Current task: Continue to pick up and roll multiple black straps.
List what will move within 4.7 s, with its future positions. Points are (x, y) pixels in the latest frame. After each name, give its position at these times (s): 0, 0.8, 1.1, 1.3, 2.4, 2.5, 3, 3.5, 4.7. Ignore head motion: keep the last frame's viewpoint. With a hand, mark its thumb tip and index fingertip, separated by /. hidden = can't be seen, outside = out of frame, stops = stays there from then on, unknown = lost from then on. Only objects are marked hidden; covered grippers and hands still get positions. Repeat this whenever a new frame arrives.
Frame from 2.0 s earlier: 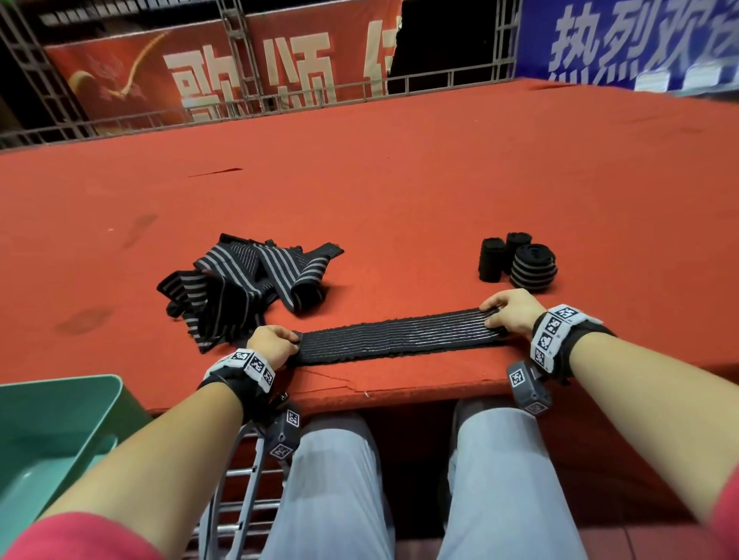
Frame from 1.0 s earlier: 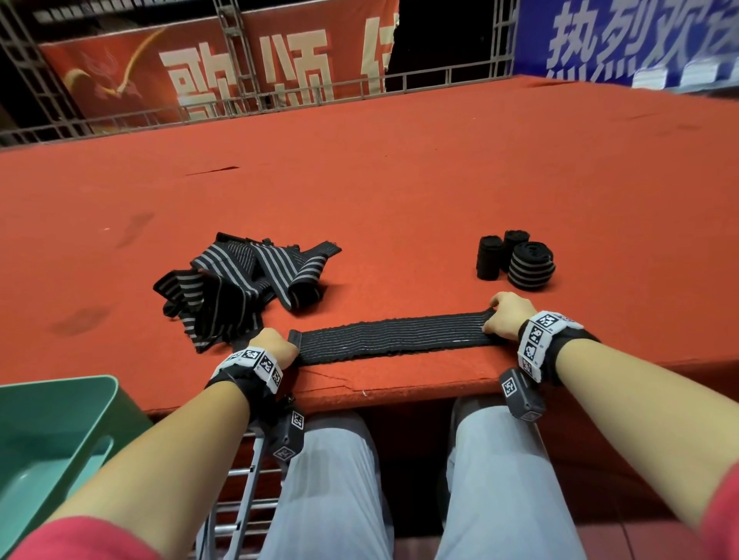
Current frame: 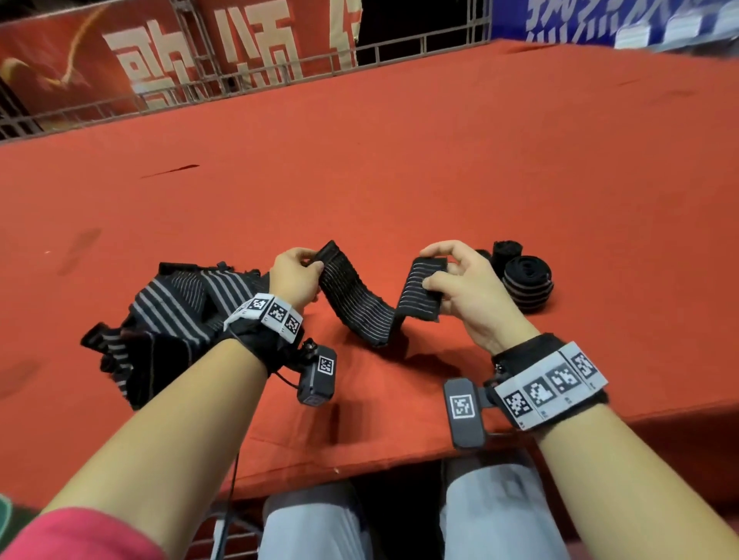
black pinstriped strap: (375, 321) (385, 311) (379, 323) (371, 327) (357, 360) (358, 360) (358, 358) (358, 359) (356, 354)
left hand: (317, 264)/(320, 258) (346, 297)/(349, 285) (367, 335)/(367, 334) (384, 349)/(388, 345) (361, 414)/(361, 416) (359, 419)/(362, 417) (376, 427)/(372, 422) (376, 441)/(378, 420) (366, 422)/(369, 421)
right hand: (427, 283)/(421, 259) (438, 312)/(424, 303) (444, 345)/(431, 339) (427, 362)/(413, 357) (393, 414)/(408, 432) (395, 414)/(404, 426) (393, 415)/(393, 415) (397, 440)/(387, 421) (389, 413)/(390, 415)

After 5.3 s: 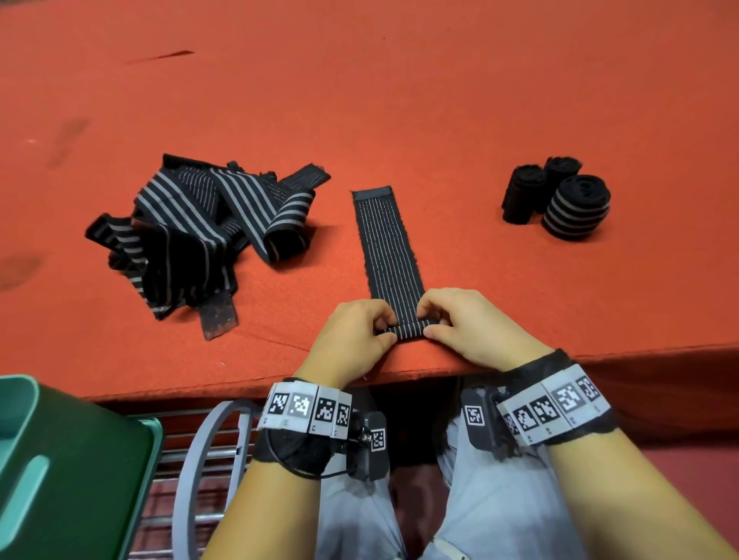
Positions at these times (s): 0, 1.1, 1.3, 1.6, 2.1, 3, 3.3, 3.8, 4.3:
black pinstriped strap: (389, 263) (388, 255) (387, 254) (391, 271) (389, 269) (389, 263) (392, 280) stops
left hand: (395, 333)/(397, 324) (395, 319)/(396, 301) (389, 321)/(392, 305) (385, 337)/(388, 323) (383, 324)/(389, 312) (388, 320)/(390, 304) (388, 331)/(386, 320) (394, 332)/(400, 302) (393, 331)/(395, 306)
right hand: (423, 330)/(418, 319) (416, 318)/(411, 304) (415, 314)/(410, 302) (417, 334)/(417, 319) (413, 321)/(411, 313) (413, 314)/(405, 299) (418, 326)/(415, 314) (413, 311)/(411, 311) (414, 308)/(406, 293)

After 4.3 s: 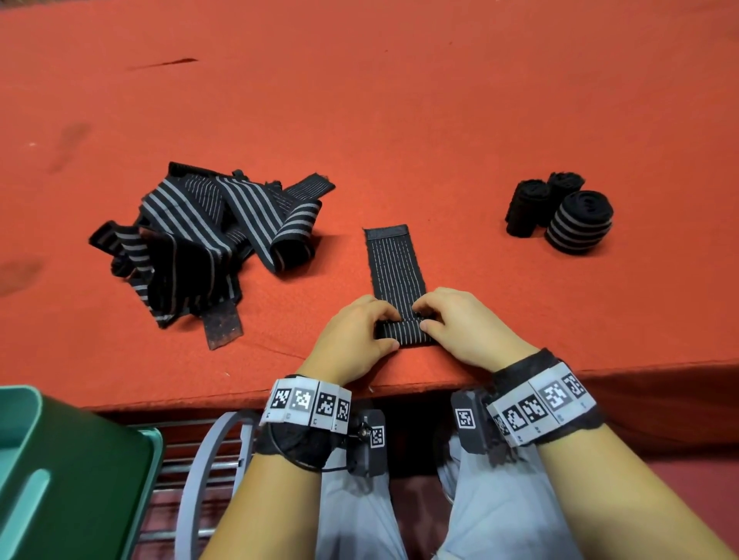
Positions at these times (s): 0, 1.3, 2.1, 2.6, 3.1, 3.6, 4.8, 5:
black pinstriped strap: (397, 288) (399, 299) (397, 291) (396, 289) (401, 305) (399, 302) (401, 313) (403, 322)
left hand: (399, 343)/(401, 317) (396, 341)/(396, 335) (392, 324)/(396, 308) (392, 328)/(394, 304) (393, 335)/(392, 327) (399, 330)/(395, 311) (394, 342)/(394, 318) (395, 348)/(396, 333)
right hand: (420, 320)/(411, 305) (420, 336)/(414, 333) (417, 325)/(415, 310) (415, 329)/(410, 303) (419, 341)/(416, 322) (417, 319)/(418, 312) (422, 331)/(416, 314) (422, 338)/(415, 327)

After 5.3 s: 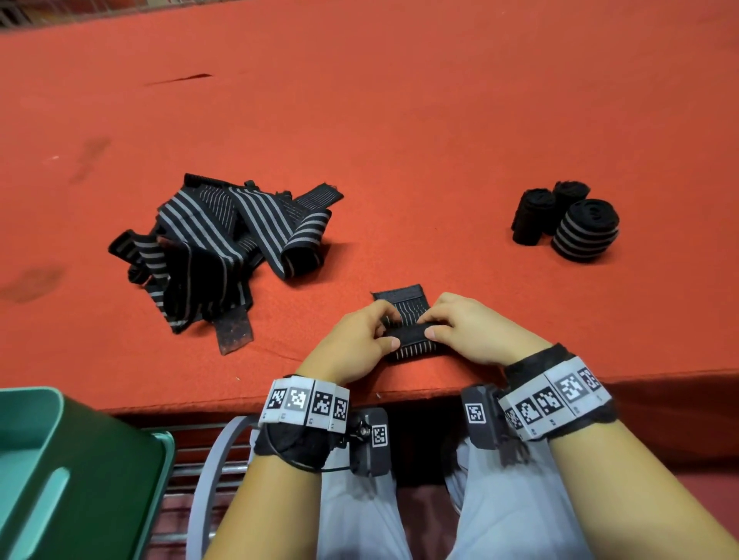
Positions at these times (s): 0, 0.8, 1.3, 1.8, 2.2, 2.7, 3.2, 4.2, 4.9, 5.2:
black pinstriped strap: (408, 326) (408, 319) (407, 331) (408, 326) (406, 317) (405, 311) (406, 313) (517, 187) (598, 162) (601, 187)
left hand: (397, 338)/(400, 324) (395, 323)/(398, 305) (394, 338)/(396, 320) (390, 319)/(393, 315) (398, 323)/(393, 304) (390, 300)/(391, 298) (393, 309)/(390, 301) (513, 216)/(508, 179) (550, 216)/(540, 179) (541, 210)/(538, 187)
right hand: (422, 329)/(415, 324) (421, 330)/(415, 309) (419, 329)/(417, 317) (419, 334)/(420, 312) (415, 311)/(412, 300) (413, 293)/(416, 296) (411, 297)/(415, 299) (526, 182)/(529, 158) (613, 155)/(602, 140) (611, 183)/(592, 171)

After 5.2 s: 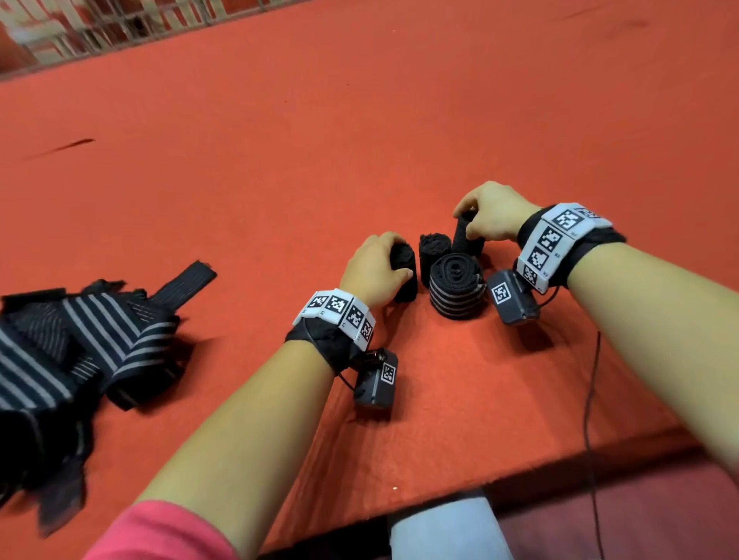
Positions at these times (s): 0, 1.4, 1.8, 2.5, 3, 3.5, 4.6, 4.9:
black pinstriped strap: (468, 234) hidden (483, 234) stops
black strap with wide grey stripes: (125, 345) (125, 345) (125, 345) (124, 352) (162, 327) (182, 326) (235, 277) (233, 261)
black pinstriped strap with end tab: (181, 288) (181, 288) (181, 288) (181, 288) (159, 294) (112, 299) (94, 318) (94, 318)
left hand: (408, 272)/(403, 246) (301, 296)/(290, 256) (145, 363)/(146, 323) (68, 402)/(78, 375) (114, 357)/(83, 306) (143, 340)/(134, 307) (193, 359)/(188, 351) (185, 348)/(188, 340)
right hand: (474, 230)/(456, 218) (348, 243)/(334, 218) (191, 321)/(182, 292) (153, 358)/(148, 361) (171, 314)/(176, 320) (170, 346)/(189, 341) (211, 265)/(210, 261) (212, 246)/(212, 251)

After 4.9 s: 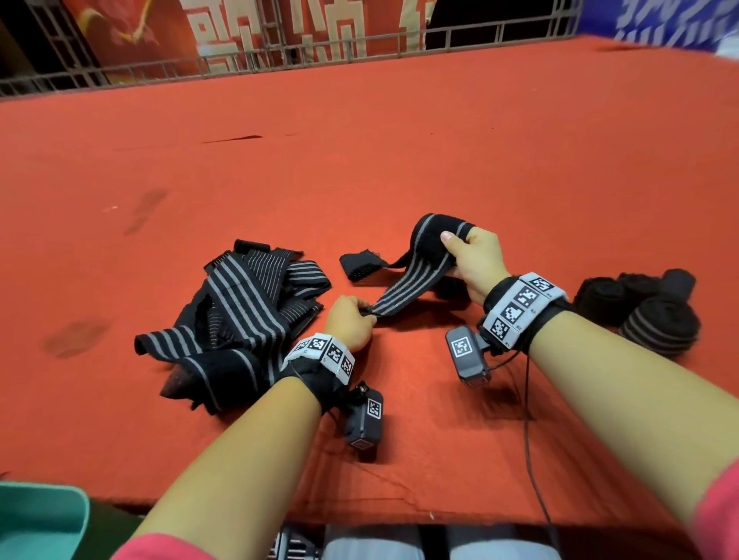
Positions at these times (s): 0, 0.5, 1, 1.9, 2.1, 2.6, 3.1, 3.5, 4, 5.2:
black strap with wide grey stripes: (431, 254) (443, 257) (419, 301) (401, 306) (425, 311) (412, 293) (417, 312) (410, 303) (432, 318) (458, 419)
black pinstriped strap with end tab: (364, 266) (364, 266) (379, 274) (342, 255) (301, 258) (284, 277) stops
left hand: (372, 318)/(371, 312) (383, 319)/(385, 315) (370, 259)/(391, 272) (335, 272)/(332, 263) (292, 264)/(289, 256) (317, 276)/(293, 238) (394, 318)/(397, 298) (382, 289)/(377, 285) (374, 307)/(372, 295) (307, 440)/(312, 421)
right hand: (441, 234)/(435, 239) (456, 220)/(447, 218) (427, 296)/(407, 294) (414, 303)/(409, 311) (430, 295)/(437, 303) (421, 271)/(426, 282) (423, 292)/(427, 306) (425, 285)/(433, 300) (501, 360)/(485, 323) (632, 420)/(618, 431)

